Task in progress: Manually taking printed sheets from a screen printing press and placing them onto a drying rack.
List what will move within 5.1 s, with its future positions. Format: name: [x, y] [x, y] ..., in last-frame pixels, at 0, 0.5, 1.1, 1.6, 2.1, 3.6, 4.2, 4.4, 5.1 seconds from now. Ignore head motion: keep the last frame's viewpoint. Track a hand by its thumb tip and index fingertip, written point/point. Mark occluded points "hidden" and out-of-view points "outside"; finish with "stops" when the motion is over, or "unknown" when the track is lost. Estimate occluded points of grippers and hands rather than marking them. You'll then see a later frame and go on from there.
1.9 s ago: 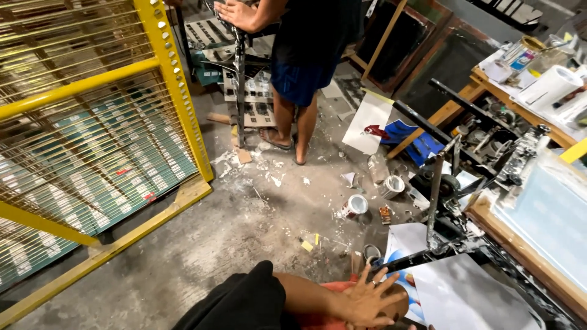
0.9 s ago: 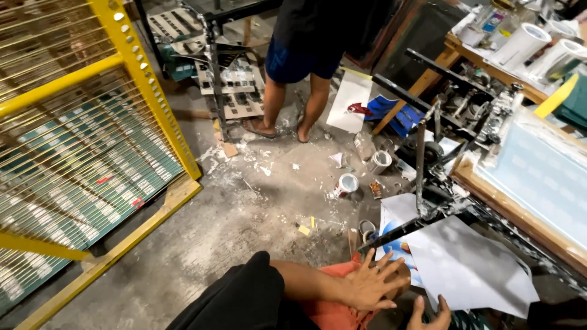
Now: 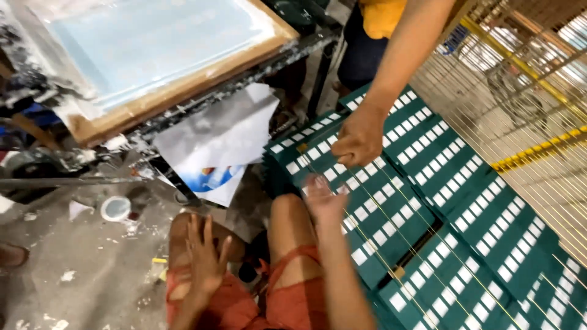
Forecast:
left hand: [231, 235]/[209, 211] [250, 227]/[235, 203] [261, 253]/[254, 229] [237, 256]/[241, 246] [241, 262]/[241, 251] [236, 246]/[219, 218] [242, 265]/[252, 245] [240, 256]/[242, 230] [248, 247]/[242, 221]
right hand: [335, 165]/[315, 159] [303, 225]/[276, 226] [261, 227]/[250, 231] [230, 231]/[224, 236] [238, 233]/[232, 236] [238, 238]/[239, 227] [244, 230]/[244, 225] [249, 222]/[247, 217] [254, 215]/[249, 212]

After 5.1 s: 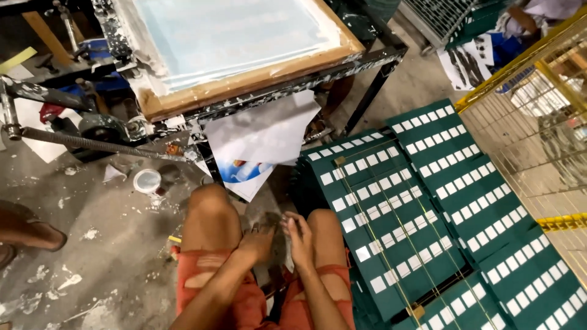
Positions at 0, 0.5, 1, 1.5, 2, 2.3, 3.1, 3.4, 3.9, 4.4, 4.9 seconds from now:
left hand: [277, 251]/[274, 224] [262, 259]/[254, 251] [255, 257]/[253, 235] [154, 169]/[147, 167] [152, 162]/[154, 162] [155, 162]/[155, 163] [166, 159]/[160, 161] [173, 162]/[167, 159] [183, 171]/[182, 169] [113, 165]/[133, 161] [114, 155]/[139, 155]
right hand: [293, 222]/[286, 217] [272, 229]/[269, 222] [271, 235]/[271, 229] [278, 233]/[274, 232] [279, 233]/[276, 233] [278, 233]/[276, 234] [279, 234]/[275, 234] [278, 235]/[275, 236] [272, 240]/[270, 239] [272, 239]/[270, 238] [269, 235]/[267, 233]

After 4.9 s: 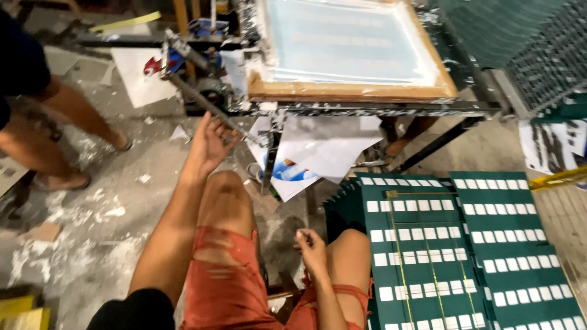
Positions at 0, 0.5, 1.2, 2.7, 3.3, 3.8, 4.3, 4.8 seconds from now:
left hand: [205, 116]/[222, 123] [207, 110]/[234, 118] [250, 157]/[255, 154] [272, 248]/[277, 248] stops

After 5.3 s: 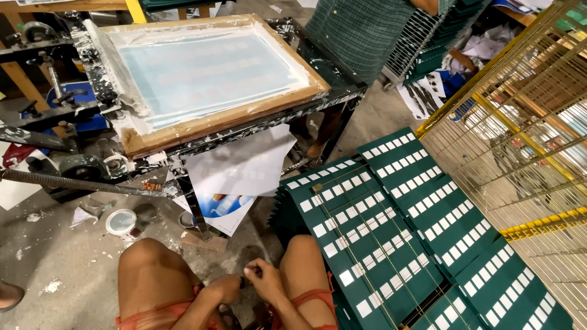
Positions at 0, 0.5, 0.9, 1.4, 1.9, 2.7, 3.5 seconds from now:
left hand: [232, 294]/[236, 291] [232, 293]/[236, 292] [232, 293]/[236, 292] [234, 290]/[236, 287] [244, 276]/[243, 255] [312, 281]/[321, 256] [288, 279]/[288, 255]
right hand: [245, 269]/[248, 268] [245, 269]/[248, 268] [245, 269]/[248, 267] [246, 269]/[248, 267] [250, 265]/[256, 254] [319, 314]/[331, 305] outside

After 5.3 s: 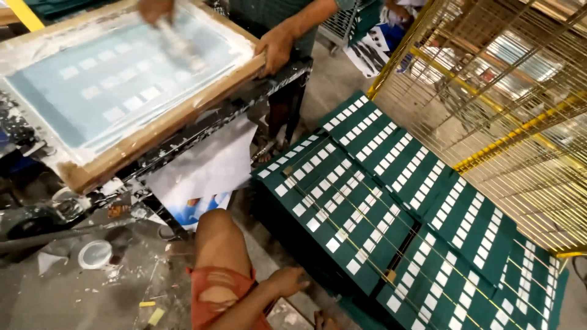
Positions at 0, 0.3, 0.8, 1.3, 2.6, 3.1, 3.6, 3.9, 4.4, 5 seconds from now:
green sheet printed with white squares: hidden hidden hidden hidden [181, 112] [181, 114] [225, 100] [341, 186] outside outside
small wooden stool: [290, 317] [289, 325] outside outside hidden hidden hidden hidden hidden outside
left hand: [307, 291]/[300, 281] [298, 304]/[297, 296] [283, 315]/[285, 313] [284, 316]/[284, 317] [306, 291]/[307, 290] unknown

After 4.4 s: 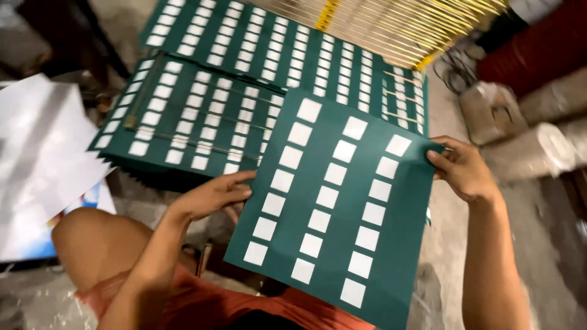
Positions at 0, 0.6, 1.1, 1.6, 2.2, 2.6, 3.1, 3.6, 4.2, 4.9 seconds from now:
green sheet printed with white squares: [330, 202] [354, 219] [386, 180] [429, 105] [408, 97] [405, 92] [399, 82] stops
small wooden stool: hidden [266, 275] [266, 275] [250, 278] [255, 294] [246, 292] [236, 285] [236, 275] [251, 267] [230, 238]
left hand: [251, 190]/[264, 174] [283, 211]/[292, 194] [312, 191]/[317, 171] [294, 249]/[280, 238] [300, 253]/[287, 249] [298, 253]/[284, 248] [289, 251]/[278, 246] [285, 247]/[275, 243] [288, 242]/[278, 235] [200, 201]/[212, 185]
right hand: [429, 153]/[423, 146] [442, 229]/[441, 210] [426, 253]/[421, 244] [459, 156]/[460, 151] [446, 126]/[446, 126] unknown

